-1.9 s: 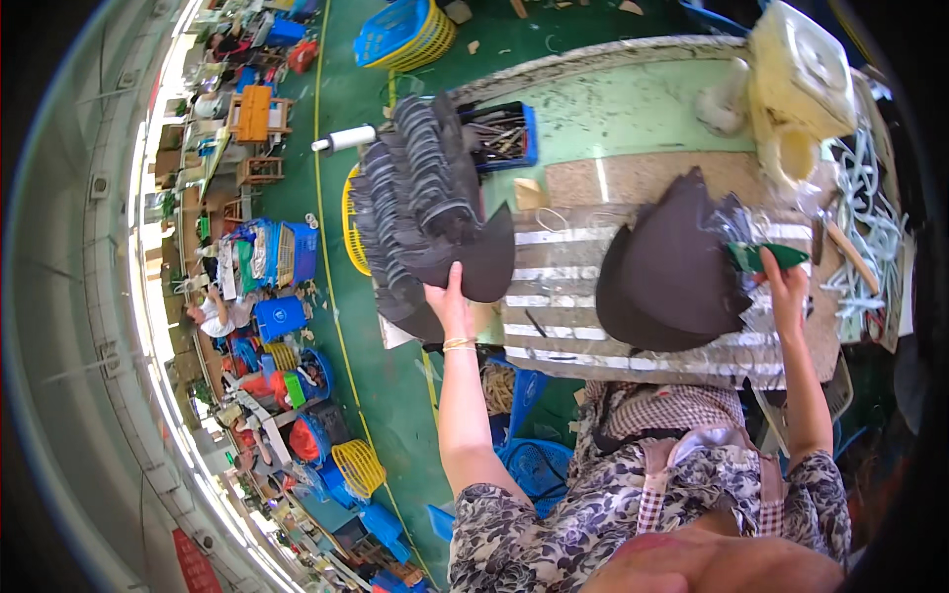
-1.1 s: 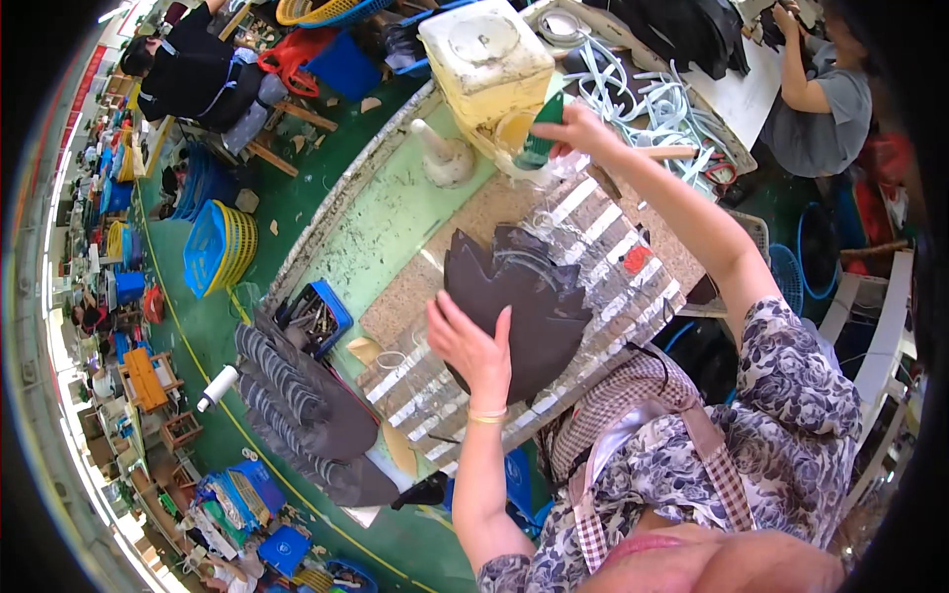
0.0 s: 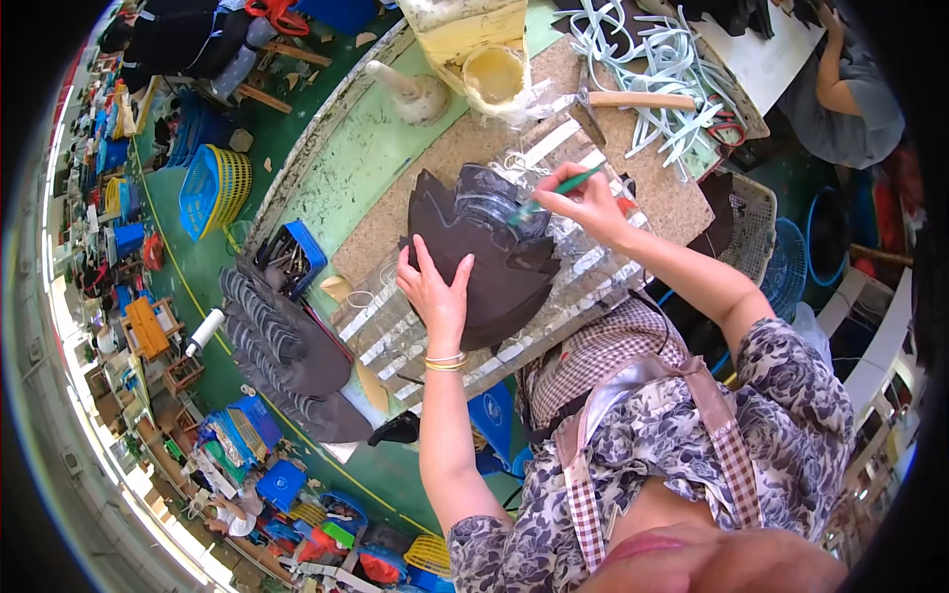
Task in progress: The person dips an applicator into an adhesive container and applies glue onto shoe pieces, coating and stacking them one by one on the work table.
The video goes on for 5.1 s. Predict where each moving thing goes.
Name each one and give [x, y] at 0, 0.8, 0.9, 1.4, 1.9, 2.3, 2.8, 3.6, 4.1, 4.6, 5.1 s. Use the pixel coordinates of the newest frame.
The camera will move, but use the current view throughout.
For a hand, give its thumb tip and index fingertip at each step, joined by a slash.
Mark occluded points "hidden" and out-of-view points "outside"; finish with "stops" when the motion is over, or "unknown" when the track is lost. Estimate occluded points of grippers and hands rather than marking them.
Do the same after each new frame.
green glue brush: [556, 193] [496, 192] [524, 168] [552, 188] [553, 208] [504, 173] [477, 186] [504, 232] [518, 163] [531, 214] [570, 162]
dark shoe piece: [482, 259] [482, 259] [482, 259] [496, 297] [327, 379] [320, 372] [320, 372] [320, 372] [320, 372] [320, 372] hidden
dark shoe piece: hidden hidden hidden hidden [478, 274] [478, 274] [478, 274] [478, 274] [478, 274] [477, 302] [339, 397]
left hand: [468, 260]/[417, 236] [474, 267]/[428, 236] [474, 263]/[424, 231] [467, 288]/[461, 291] [327, 385]/[313, 383] [391, 292]/[329, 307] [472, 273]/[423, 243] [463, 280]/[418, 255] [470, 273]/[416, 244] [459, 297]/[455, 297] [341, 401]/[327, 399]
right hand: [538, 205]/[540, 200] [489, 187]/[494, 188] [518, 165]/[522, 169] [540, 195]/[545, 200] [543, 198]/[543, 201] [495, 174]/[500, 177] [475, 192]/[478, 185] [497, 251]/[502, 245] [504, 178]/[509, 177] [522, 221]/[527, 222] [566, 161]/[565, 160]

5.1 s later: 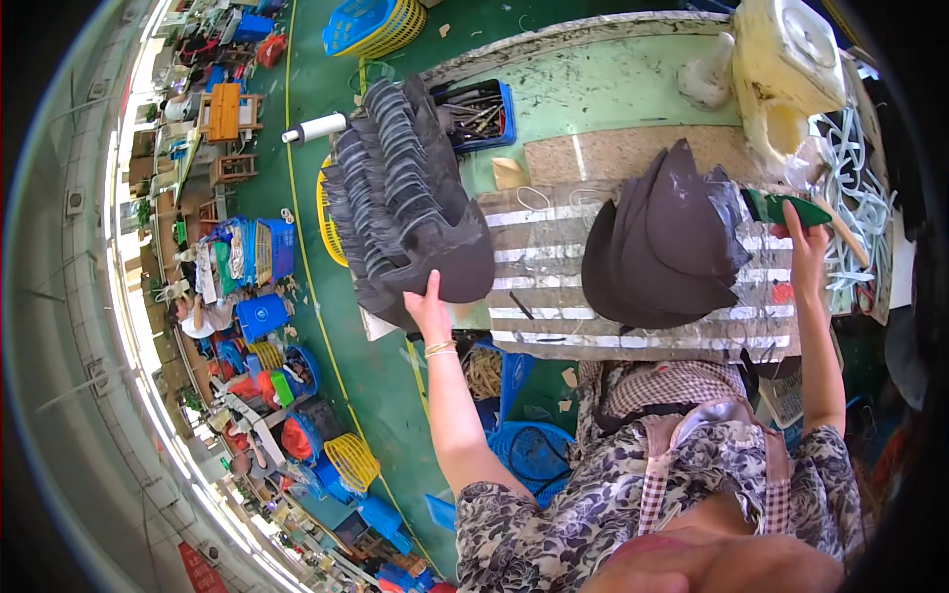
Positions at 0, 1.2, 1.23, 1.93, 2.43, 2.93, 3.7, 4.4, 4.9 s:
green glue brush: [786, 211] [749, 182] [748, 183] [747, 188] [722, 164] [753, 207] [713, 211] [757, 165] [793, 184]
dark shoe piece: [442, 264] [507, 233] stops
dark shoe piece: [685, 222] [685, 222] [685, 222] [649, 234] [631, 238] [631, 238] [631, 238] [654, 240] [657, 243]
left hand: [439, 269]/[422, 260] [678, 215]/[663, 159] [677, 214]/[660, 156] [664, 221]/[653, 189] [655, 225]/[654, 191] [659, 236]/[645, 189] [646, 230]/[628, 181] [665, 219]/[642, 189] [651, 256]/[647, 257]
right hand: [786, 208]/[781, 206] [745, 183]/[746, 185] [742, 185]/[744, 186] [744, 190]/[737, 189] [719, 172]/[717, 163] [745, 204]/[744, 204] [708, 222]/[710, 223] [760, 159]/[754, 170] [796, 175]/[789, 180]

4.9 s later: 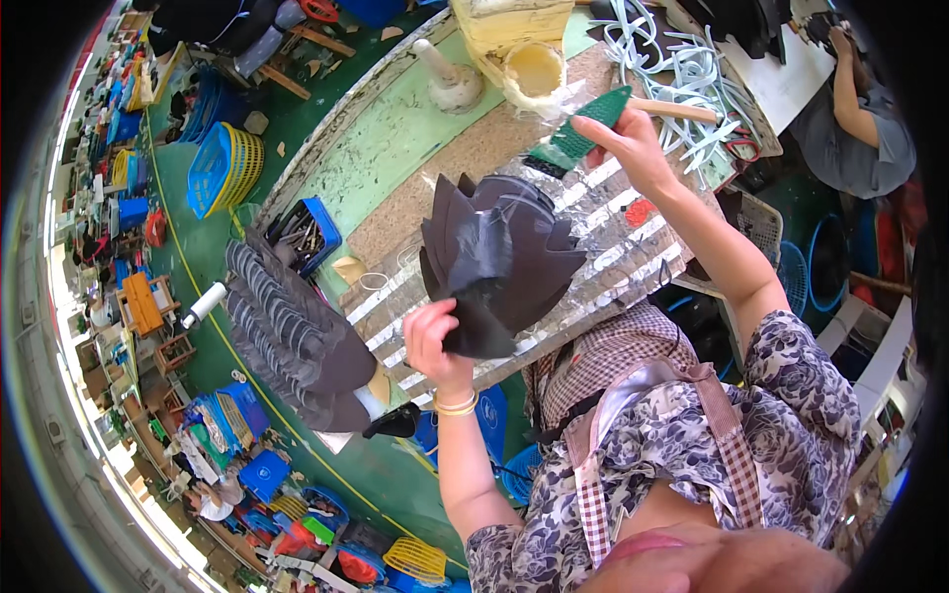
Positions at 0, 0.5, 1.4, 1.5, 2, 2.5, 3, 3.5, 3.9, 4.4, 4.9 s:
green glue brush: [580, 132] [582, 190] [552, 71] [550, 65] [502, 179] [546, 201] [564, 251] [501, 197] [560, 152] [566, 186] [612, 131]
dark shoe piece: [477, 289] [366, 401] [337, 387] [337, 387] [337, 387] [337, 387] [337, 387] [337, 387] [337, 387] [337, 387] hidden
dark shoe piece: [537, 259] [537, 259] [537, 259] [537, 259] [537, 259] [537, 259] [537, 259] [537, 259] [512, 285] [455, 309] [339, 388]
left hand: [464, 315]/[456, 321] [376, 418]/[359, 414] [402, 315]/[356, 322] [467, 271]/[409, 264] [493, 269]/[435, 249] [482, 264]/[428, 256] [461, 270]/[418, 257] [475, 270]/[427, 248] [477, 282]/[466, 283] [433, 336]/[420, 340] [349, 391]/[334, 413]
right hand: [575, 121]/[575, 131] [578, 179]/[581, 186] [544, 74]/[557, 77] [542, 65]/[548, 70] [502, 189]/[512, 187] [546, 211]/[545, 200] [554, 261]/[557, 252] [497, 183]/[502, 190] [550, 154]/[551, 161] [555, 183]/[559, 190] [600, 121]/[601, 125]

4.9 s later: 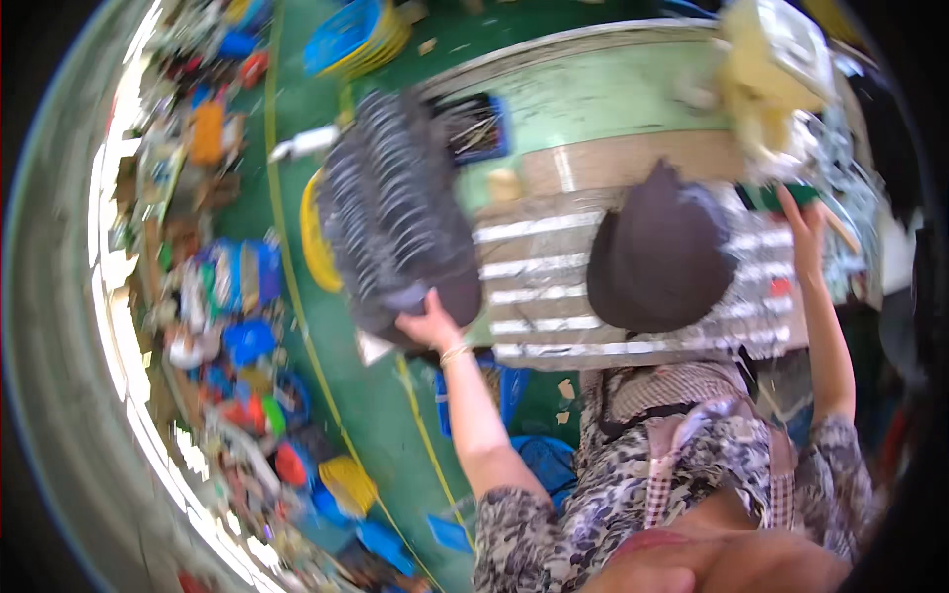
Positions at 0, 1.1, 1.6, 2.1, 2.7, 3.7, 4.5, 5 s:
green glue brush: [780, 196] [687, 166] [709, 212] [714, 259] [696, 176] [723, 199] [729, 178] [755, 124]
dark shoe piece: [423, 289] [479, 287] [479, 287] [479, 287] [479, 287] [479, 287] hidden hidden
dark shoe piece: [663, 255] [663, 255] [663, 255] [663, 255] [663, 255] [640, 259] [419, 311] [420, 309]
left hand: [431, 296]/[402, 312] [645, 246]/[630, 203] [636, 253]/[625, 209] [625, 245]/[613, 205] [633, 246]/[614, 199] [623, 250]/[622, 252] [427, 316]/[400, 328] [634, 253]/[597, 214]
right hand: [778, 184]/[773, 187] [689, 170]/[688, 171] [706, 209]/[704, 209] [707, 258]/[706, 250] [690, 172]/[691, 178] [714, 200]/[714, 206] [728, 170]/[732, 181] [755, 118]/[751, 125]

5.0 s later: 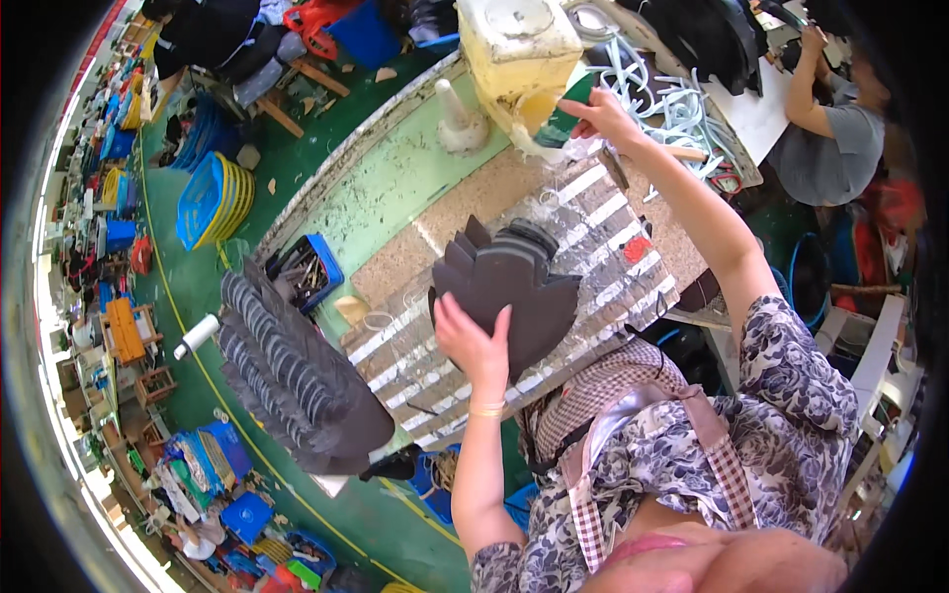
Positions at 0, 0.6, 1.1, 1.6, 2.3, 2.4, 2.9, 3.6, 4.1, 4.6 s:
green glue brush: [565, 111] [544, 228] [551, 243] [499, 267] [552, 230] [545, 260] [553, 258] [591, 207] [556, 106] [517, 206]
dark shoe piece: [509, 304] [509, 304] [509, 304] [509, 304] [521, 333] [521, 333] [487, 341] [228, 333] [241, 339] [241, 339]
left hand: [500, 313]/[444, 299] [515, 314]/[467, 287] [499, 317]/[460, 288] [497, 319]/[460, 291] [499, 334]/[495, 334] [500, 332]/[496, 331] [456, 360]/[441, 362] [226, 355]/[220, 368] [459, 298]/[415, 278] [507, 305]/[458, 275]
right hand: [560, 107]/[562, 114] [543, 231]/[547, 229] [539, 258]/[538, 252] [501, 273]/[501, 266] [545, 234]/[548, 241] [544, 256]/[549, 261] [544, 258]/[553, 261] [581, 199]/[588, 201] [549, 108]/[554, 111] [519, 218]/[525, 215]

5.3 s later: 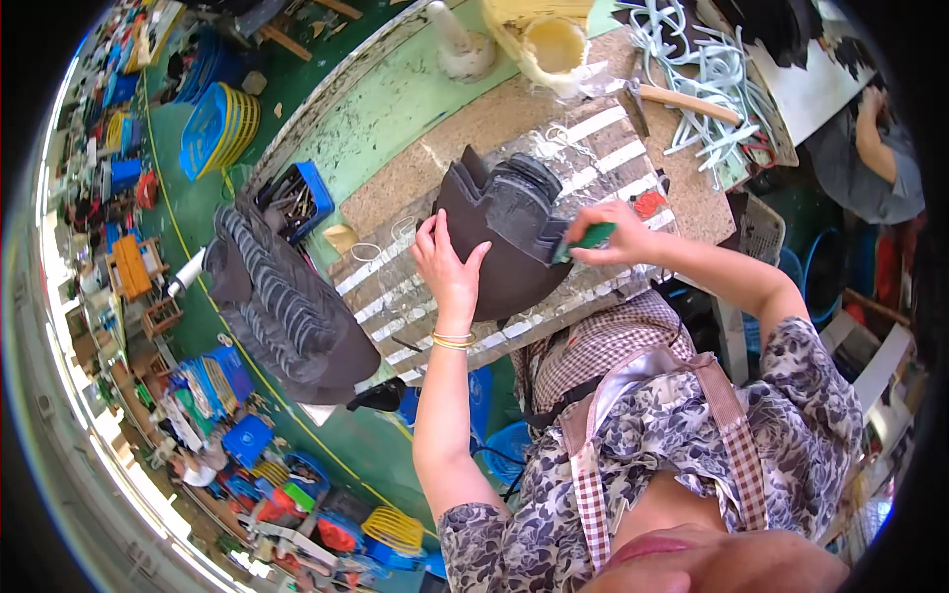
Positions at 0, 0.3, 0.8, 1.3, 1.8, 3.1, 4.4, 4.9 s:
green glue brush: [586, 240] [474, 168] [550, 155] [572, 170] [526, 190] [534, 148] [569, 147] [584, 155]
dark shoe piece: [500, 249] [500, 249] [512, 251] [506, 262] [243, 315] [231, 270] stops
dark shoe piece: hidden hidden hidden [470, 236] [470, 236] [470, 236] [517, 251] [517, 259]
left hand: [483, 248]/[438, 212] [490, 243]/[444, 205] [485, 241]/[466, 227] [485, 263]/[482, 262] [240, 317]/[231, 315] [514, 248]/[462, 204] [481, 245]/[449, 229] [492, 257]/[489, 256]
right hand: [565, 251]/[568, 237] [477, 170]/[482, 163] [551, 151]/[556, 154] [565, 168]/[575, 171] [520, 193]/[529, 195] [523, 158]/[532, 153] [553, 154]/[555, 158] [571, 164]/[577, 167]

